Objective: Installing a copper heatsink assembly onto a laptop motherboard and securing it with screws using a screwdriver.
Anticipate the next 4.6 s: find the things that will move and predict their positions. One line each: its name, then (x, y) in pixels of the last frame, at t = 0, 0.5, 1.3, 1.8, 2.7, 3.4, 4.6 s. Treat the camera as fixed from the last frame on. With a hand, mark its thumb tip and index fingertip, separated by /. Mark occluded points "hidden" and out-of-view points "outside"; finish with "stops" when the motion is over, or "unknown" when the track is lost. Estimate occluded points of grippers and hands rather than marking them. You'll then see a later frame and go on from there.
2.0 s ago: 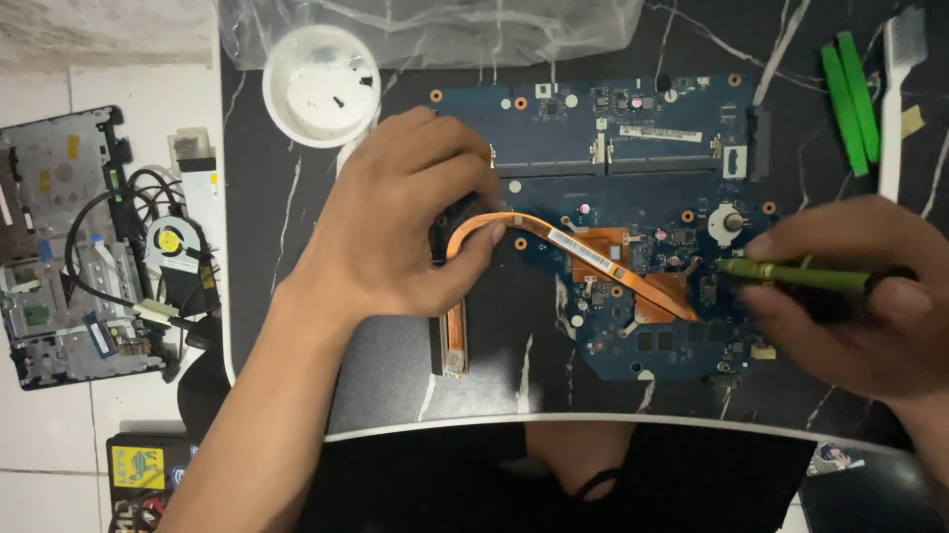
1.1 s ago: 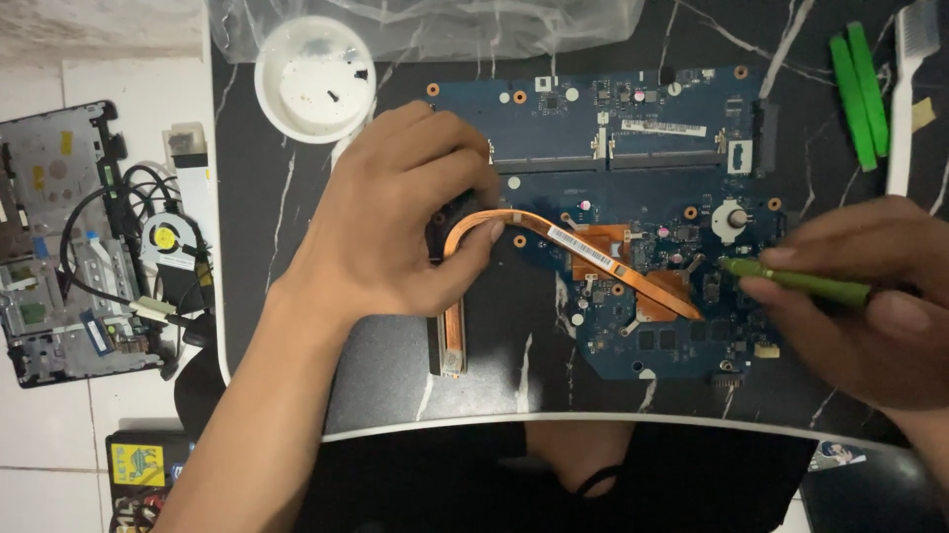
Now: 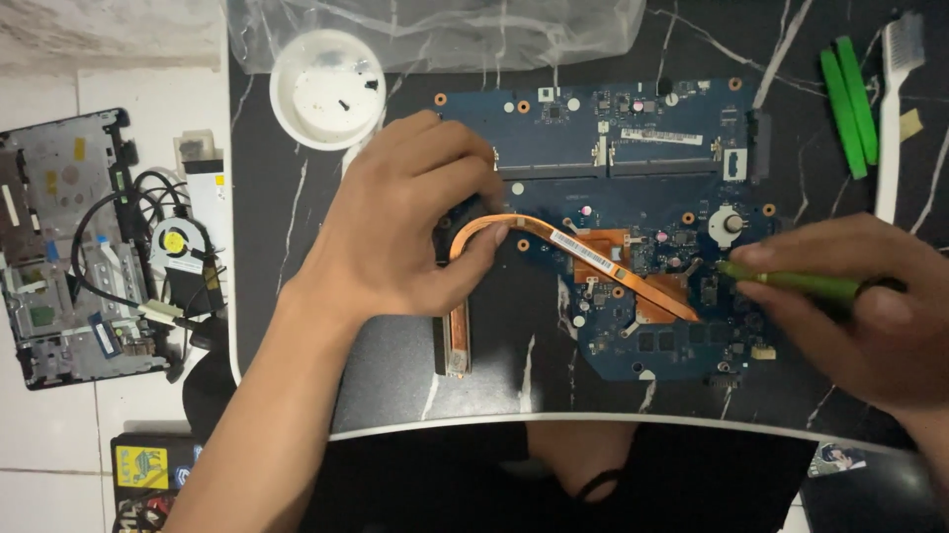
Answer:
green precision screwdriver: (804, 283) (798, 281) (780, 283) (775, 284) (724, 310) (707, 355) (685, 382)
right hand: (749, 292)/(773, 264) (750, 295)/(788, 263) (749, 304)/(773, 282) (740, 296)/(747, 272) (731, 326)/(678, 307) (737, 373)/(650, 329) (703, 409)/(635, 345)

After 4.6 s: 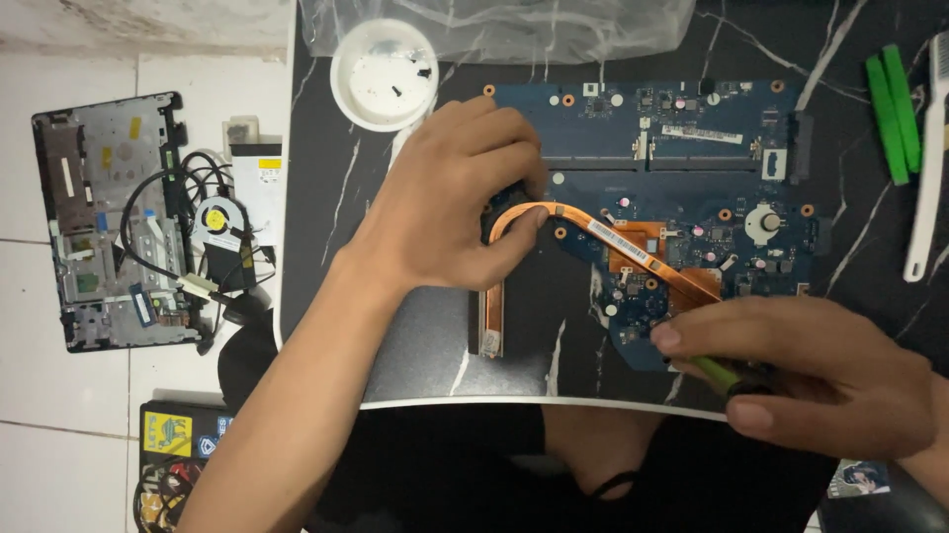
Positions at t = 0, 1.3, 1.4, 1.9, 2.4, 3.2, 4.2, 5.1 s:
green precision screwdriver: (718, 373) (724, 367) (732, 366) (729, 362) (731, 364) (738, 364) (720, 286) (696, 289)
right hand: (735, 400)/(667, 336) (695, 402)/(741, 384) (707, 405)/(742, 381) (716, 416)/(720, 364) (699, 402)/(740, 378) (710, 384)/(685, 327) (687, 316)/(713, 269) (676, 327)/(739, 270)

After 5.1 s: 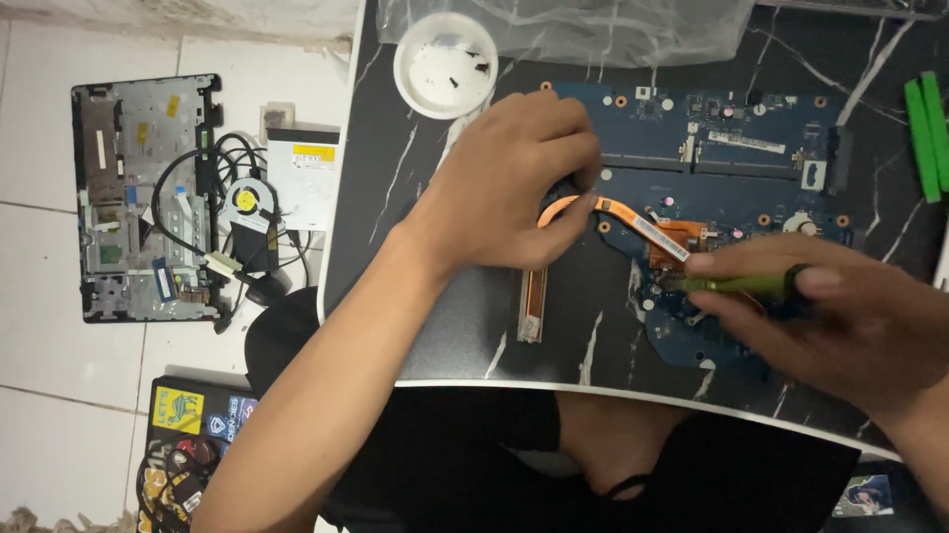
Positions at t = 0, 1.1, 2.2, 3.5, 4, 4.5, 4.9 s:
green precision screwdriver: (738, 283) (738, 306) (729, 296) (730, 305) (731, 299) (729, 302) (737, 294)
right hand: (710, 323)/(791, 261) (716, 324)/(690, 284) (703, 315)/(723, 294) (729, 326)/(690, 281) (717, 316)/(681, 274) (726, 315)/(695, 279) (713, 309)/(695, 271)

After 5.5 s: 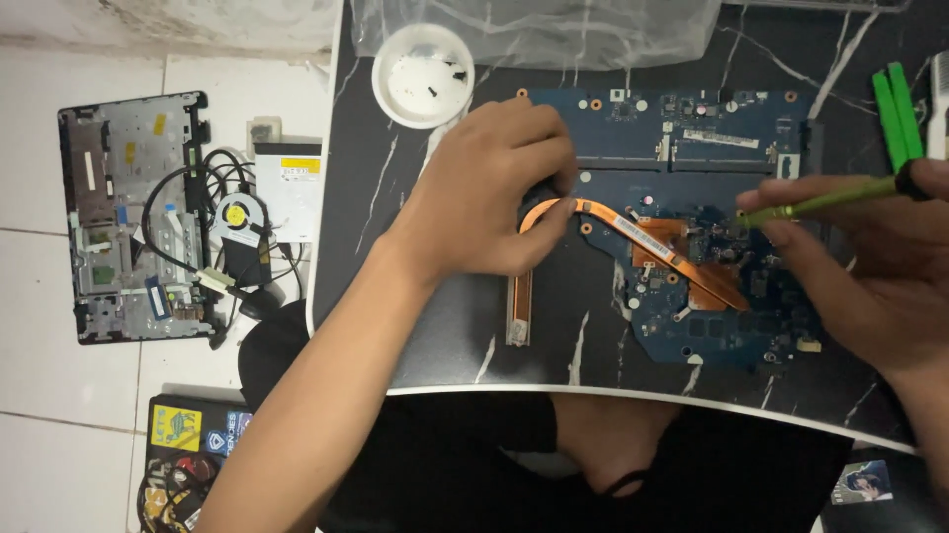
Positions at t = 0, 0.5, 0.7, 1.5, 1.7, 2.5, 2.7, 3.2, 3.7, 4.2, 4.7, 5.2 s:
green precision screwdriver: (824, 200) (808, 204) (799, 208) (785, 225) (788, 222) (786, 211) (781, 215) (789, 214) (780, 216) (773, 222) (764, 221) (760, 219)
right hand: (769, 230)/(772, 186) (768, 239)/(857, 169) (772, 246)/(864, 177) (766, 262)/(847, 204) (737, 237)/(856, 198) (746, 233)/(851, 189) (756, 249)/(841, 199) (739, 226)/(852, 187) (739, 229)/(855, 191) (730, 242)/(825, 202) (716, 240)/(813, 199) (720, 245)/(818, 205)

